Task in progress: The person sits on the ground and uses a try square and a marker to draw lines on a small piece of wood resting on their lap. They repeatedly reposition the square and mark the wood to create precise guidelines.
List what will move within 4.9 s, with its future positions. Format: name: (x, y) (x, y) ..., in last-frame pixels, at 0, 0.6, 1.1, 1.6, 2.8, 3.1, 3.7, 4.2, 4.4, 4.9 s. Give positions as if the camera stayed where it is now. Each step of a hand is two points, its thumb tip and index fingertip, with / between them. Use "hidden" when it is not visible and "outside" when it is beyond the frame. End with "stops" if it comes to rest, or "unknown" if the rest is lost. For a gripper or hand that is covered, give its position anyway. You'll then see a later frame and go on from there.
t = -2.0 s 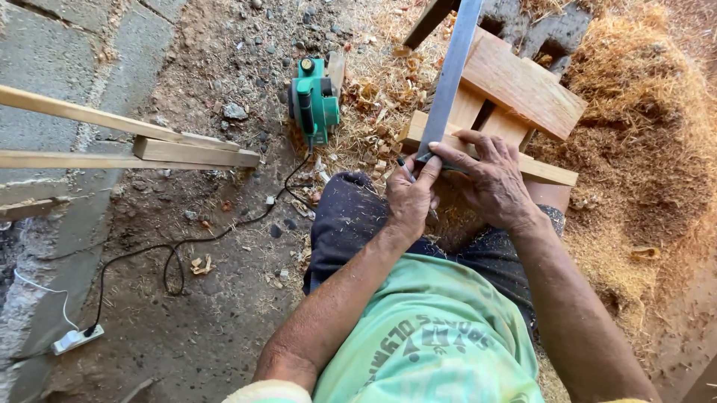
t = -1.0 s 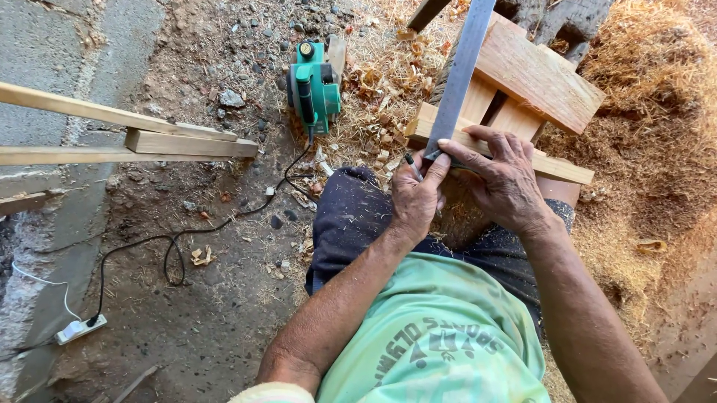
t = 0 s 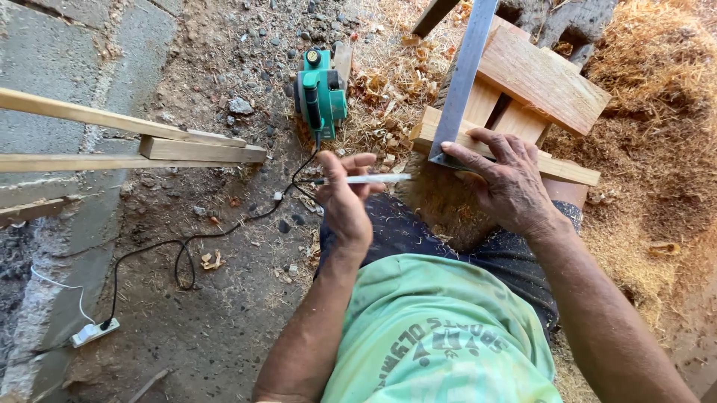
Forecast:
metal try square: (458, 92) (461, 91) (461, 91) (469, 92) (550, 115) (573, 114) (576, 119) (571, 125) stops
white pen with black cap: (365, 179) (411, 146) (383, 173) (416, 175) (623, 228) (597, 214) (557, 192) stops
yellowish wooden board: (506, 151) (509, 154) (510, 155) (511, 153) (538, 162) stops
left hand: (323, 161)/(368, 158) (427, 137)/(426, 124) (409, 166)/(407, 164) (452, 170)/(444, 164) (505, 193)/(528, 172) (518, 181)/(543, 179) (504, 187)/(556, 175) (506, 188)/(556, 177) stops
right hand: (480, 186)/(447, 149) (474, 186)/(448, 150) (470, 183)/(448, 151) (470, 181)/(459, 150) (636, 233)/(614, 220) (555, 199)/(542, 195) (539, 191)/(522, 182) stops

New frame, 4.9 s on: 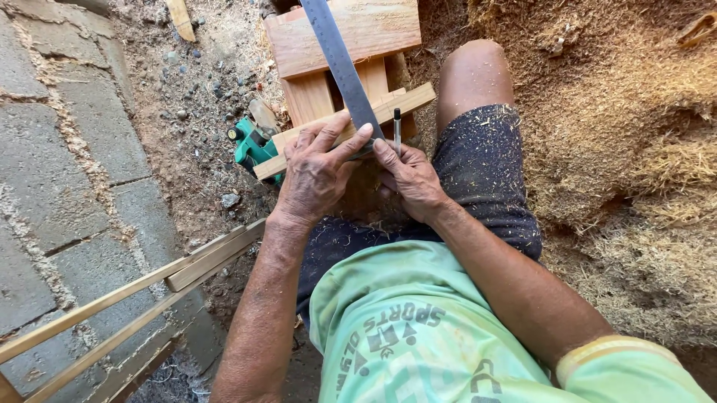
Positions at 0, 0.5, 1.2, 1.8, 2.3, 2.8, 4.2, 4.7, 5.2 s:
metal try square: (345, 76) (345, 74) (340, 73) (333, 70) (338, 67) (299, 84) hidden hidden (288, 199)
white pen with black cap: (398, 130) (396, 130) (467, 109) (397, 129) (437, 162) (368, 170) hidden outside outside
yellowish wooden board: (345, 131) (344, 130) (343, 134) (338, 139) (343, 138) (343, 143) outside outside hidden
left hand: (353, 167)/(369, 130) (351, 168)/(369, 129) (351, 166)/(368, 131) (344, 167)/(364, 133) (351, 169)/(367, 135) (304, 157)/(292, 132) unknown
right hand: (379, 144)/(364, 152) (379, 144)/(364, 153) (465, 105)/(432, 96) (377, 124)/(375, 109) (414, 162)/(412, 163) (372, 168)/(370, 166) outside outside outside

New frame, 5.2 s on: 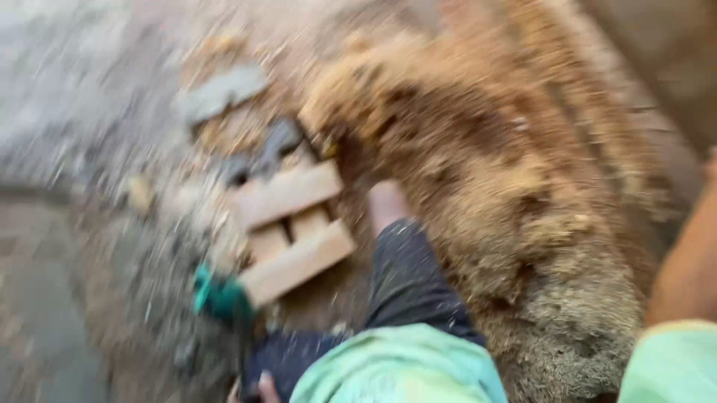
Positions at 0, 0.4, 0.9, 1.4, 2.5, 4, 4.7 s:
metal try square: (247, 364) (225, 400) outside outside (208, 373) (233, 292) (241, 301)
white pen with black cap: (554, 171) (412, 199) (264, 229) (285, 276) (281, 298) (268, 317) (283, 318)
pinkish wooden board: (287, 195) (287, 195) (280, 221) (299, 282) (284, 283) (290, 281) (295, 271)
left hand: (266, 377)/(246, 381) outside outside outside outside (273, 327)/(268, 326) (288, 328)/(282, 335)
right hand: (602, 124)/(616, 116) (341, 234)/(339, 213) (281, 255)/(261, 217) (287, 318)/(280, 281) (290, 322)/(265, 297) (296, 333)/(247, 309) (305, 325)/(262, 324)

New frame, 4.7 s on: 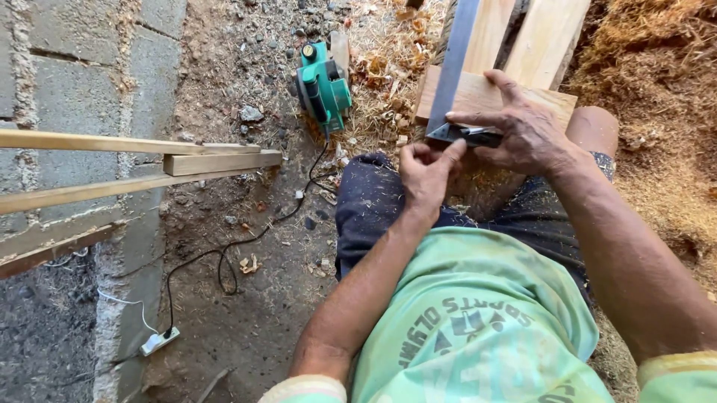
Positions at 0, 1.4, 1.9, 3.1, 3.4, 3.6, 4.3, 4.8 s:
metal try square: (450, 76) (467, 77) (468, 81) (468, 85) (468, 86) (467, 84) (472, 72) (473, 69)
white pen with black cap: (473, 131) (420, 90) (424, 93) (431, 100) (432, 101) (433, 101) (425, 86) (442, 90)
pinkish wooden board: (496, 103) (511, 101) (513, 103) (514, 104) (515, 103) (517, 102) (516, 105) (518, 109)
left hand: (459, 144)/(435, 145) (442, 100)/(431, 95) (446, 102)/(434, 95) (451, 109)/(441, 103) (453, 111)/(443, 106) (454, 111)/(443, 106) (452, 91)/(443, 88) (460, 75)/(455, 67)
right hand: (478, 158)/(453, 117) (480, 154)/(463, 119) (482, 154)/(466, 119) (484, 157)/(467, 122) (483, 157)/(465, 121) (482, 157)/(463, 121) (487, 156)/(465, 124) (487, 157)/(465, 129)

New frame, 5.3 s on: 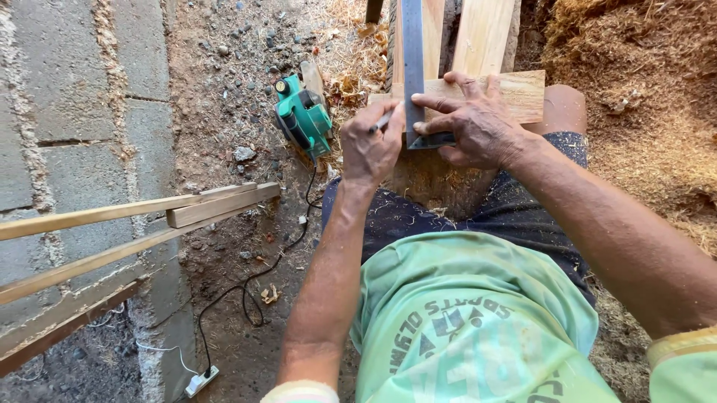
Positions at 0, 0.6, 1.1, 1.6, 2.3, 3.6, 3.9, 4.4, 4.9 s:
metal try square: (413, 76) (417, 77) (470, 80) (459, 90) (423, 94) (511, 65) (510, 70) (499, 78) (500, 84)
white pen with black cap: (381, 122) (333, 162) (395, 161) (462, 161) (491, 108) (554, 72) (591, 126) (590, 99) (576, 97)
left hand: (396, 109)/(398, 106) (341, 148)/(359, 158) (470, 168)/(455, 133) (451, 168)/(450, 152) (426, 176)/(419, 152) (464, 133)/(498, 114) (459, 139)/(506, 113) (463, 148)/(496, 120) (464, 150)/(496, 124)
right hand: (449, 156)/(421, 134) (450, 155)/(429, 131) (473, 146)/(483, 130) (457, 174)/(455, 159) (482, 139)/(488, 104) (547, 84)/(551, 56) (603, 103)/(595, 88) (577, 107)/(581, 82) (558, 102)/(566, 96)

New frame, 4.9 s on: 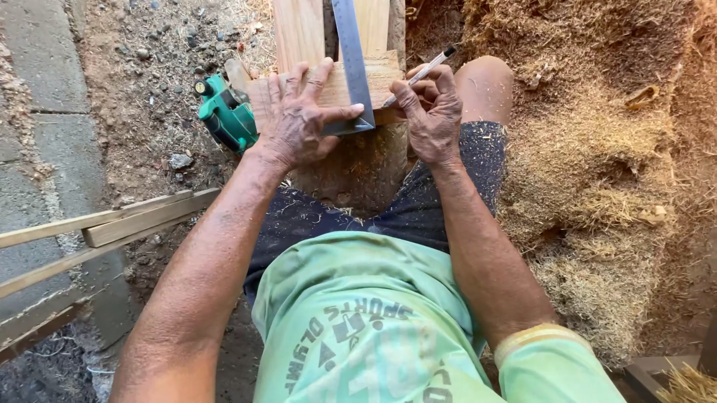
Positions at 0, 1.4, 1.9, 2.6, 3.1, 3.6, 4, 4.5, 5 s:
metal try square: (355, 69) (358, 71) (357, 67) (356, 62) (359, 62) (364, 62) (367, 61) (364, 54) (361, 45)
white pen with black cap: (418, 77) (419, 79) (420, 76) (415, 71) (413, 69) (412, 70) (411, 69) (446, 60) (412, 62)
left hand: (335, 142)/(360, 111) (339, 140)/(362, 110) (338, 140)/(362, 110) (336, 140)/(363, 108) (338, 140)/(364, 109) (345, 141)/(372, 110) (346, 139)/(376, 107) (341, 138)/(376, 104) (341, 139)/(377, 101)
right hand: (400, 85)/(410, 77) (401, 87)/(413, 76) (398, 86)/(412, 75) (389, 88)/(404, 77) (387, 89)/(404, 80) (386, 89)/(404, 85) (385, 88)/(406, 84) (421, 61)/(424, 63) (391, 50)/(392, 45)

